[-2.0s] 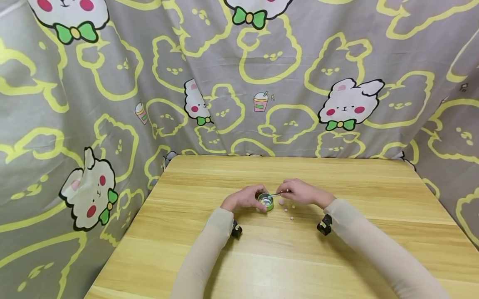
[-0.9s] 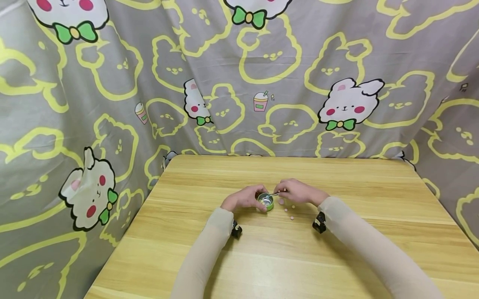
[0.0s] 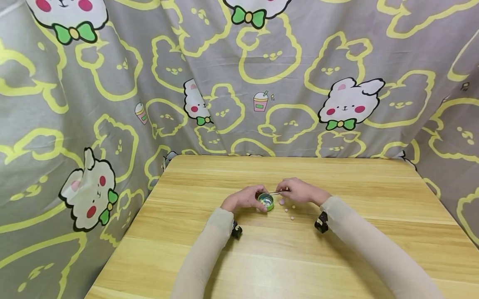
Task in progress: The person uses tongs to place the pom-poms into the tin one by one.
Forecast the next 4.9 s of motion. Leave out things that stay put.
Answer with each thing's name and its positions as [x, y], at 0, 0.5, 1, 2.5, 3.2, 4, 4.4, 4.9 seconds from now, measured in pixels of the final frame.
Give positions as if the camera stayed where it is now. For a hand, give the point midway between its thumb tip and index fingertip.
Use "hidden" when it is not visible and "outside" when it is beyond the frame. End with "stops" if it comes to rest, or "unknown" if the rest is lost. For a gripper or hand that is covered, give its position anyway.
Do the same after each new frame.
metal tongs: [279, 192] [287, 192] [293, 195] [303, 212] [303, 214] [305, 207] [305, 200] [302, 195]
small light pink pom-pom: [292, 218] [292, 218] [292, 218] [292, 218] [293, 219] [294, 210] [295, 203] [292, 196]
right hand: [279, 195] [287, 195] [293, 198] [303, 215] [304, 218] [306, 210] [306, 202] [302, 197]

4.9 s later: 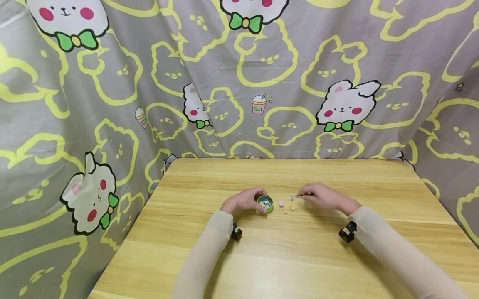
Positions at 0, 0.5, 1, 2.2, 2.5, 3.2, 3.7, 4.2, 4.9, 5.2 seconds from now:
metal tongs: [301, 196] [295, 193] [287, 193] [277, 195] [277, 194] [283, 193] [297, 196] [302, 200] stops
small light pink pom-pom: [290, 198] [284, 194] [276, 196] [266, 200] [266, 202] hidden hidden hidden hidden hidden
right hand: [301, 198] [295, 195] [286, 196] [277, 198] [277, 198] [285, 196] [296, 199] [303, 204] stops

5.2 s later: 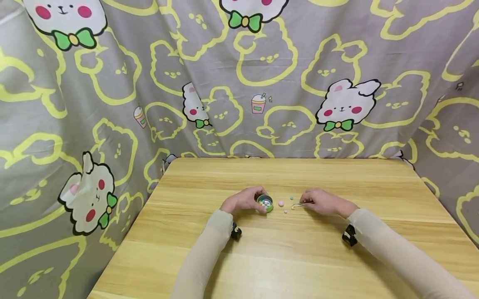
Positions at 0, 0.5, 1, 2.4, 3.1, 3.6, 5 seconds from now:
metal tongs: [302, 203] [302, 203] [303, 200] [296, 190] [283, 191] [276, 194] [278, 193]
small yellow pom-pom: [293, 208] [292, 207] [292, 202] [286, 192] [272, 194] [266, 198] hidden
right hand: [303, 207] [303, 207] [303, 203] [294, 193] [282, 194] stops

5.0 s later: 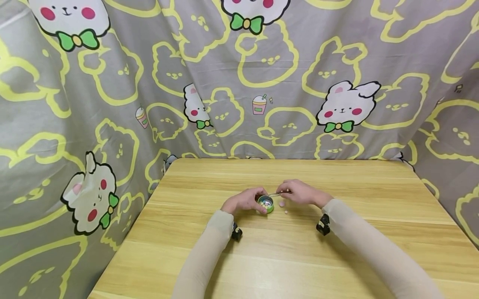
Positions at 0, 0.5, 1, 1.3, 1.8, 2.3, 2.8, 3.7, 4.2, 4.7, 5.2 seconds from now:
metal tongs: [279, 194] [287, 190] [297, 188] [302, 189] [302, 194] [302, 195] [303, 196] [304, 196] [304, 196] [303, 195] [299, 192]
right hand: [279, 196] [287, 193] [296, 191] [301, 192] [303, 196] [303, 198] [302, 199] [304, 199] [304, 200] [303, 197] [299, 195]

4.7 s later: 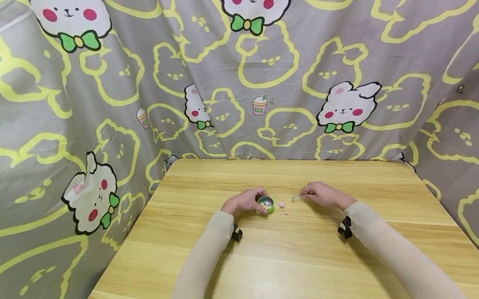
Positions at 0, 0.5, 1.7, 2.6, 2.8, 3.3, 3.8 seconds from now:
metal tongs: [303, 195] [299, 193] [281, 194] [277, 196] [277, 196] [279, 196] [288, 192]
small green pom-pom: [293, 199] [289, 195] [271, 198] [266, 201] [266, 201] hidden hidden
right hand: [303, 197] [299, 195] [281, 196] [276, 200] [276, 200] [278, 198] [286, 195]

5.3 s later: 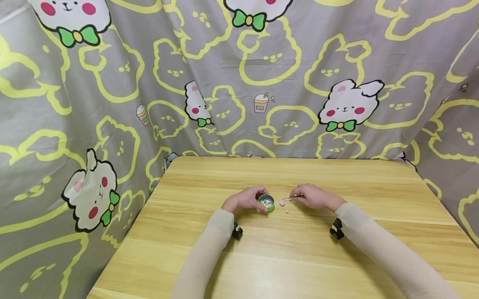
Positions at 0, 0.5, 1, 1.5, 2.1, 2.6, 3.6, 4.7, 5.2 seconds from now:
metal tongs: [293, 198] [293, 198] [293, 197] [294, 196] [294, 190] [287, 191] [280, 195] [285, 196] [296, 197]
large pink pom-pom: [282, 203] [282, 203] [282, 202] [283, 200] [283, 194] [276, 195] [269, 200] stops
right hand: [293, 200] [292, 201] [293, 200] [294, 198] [294, 193] [287, 194] [279, 197] [284, 198] [294, 200]

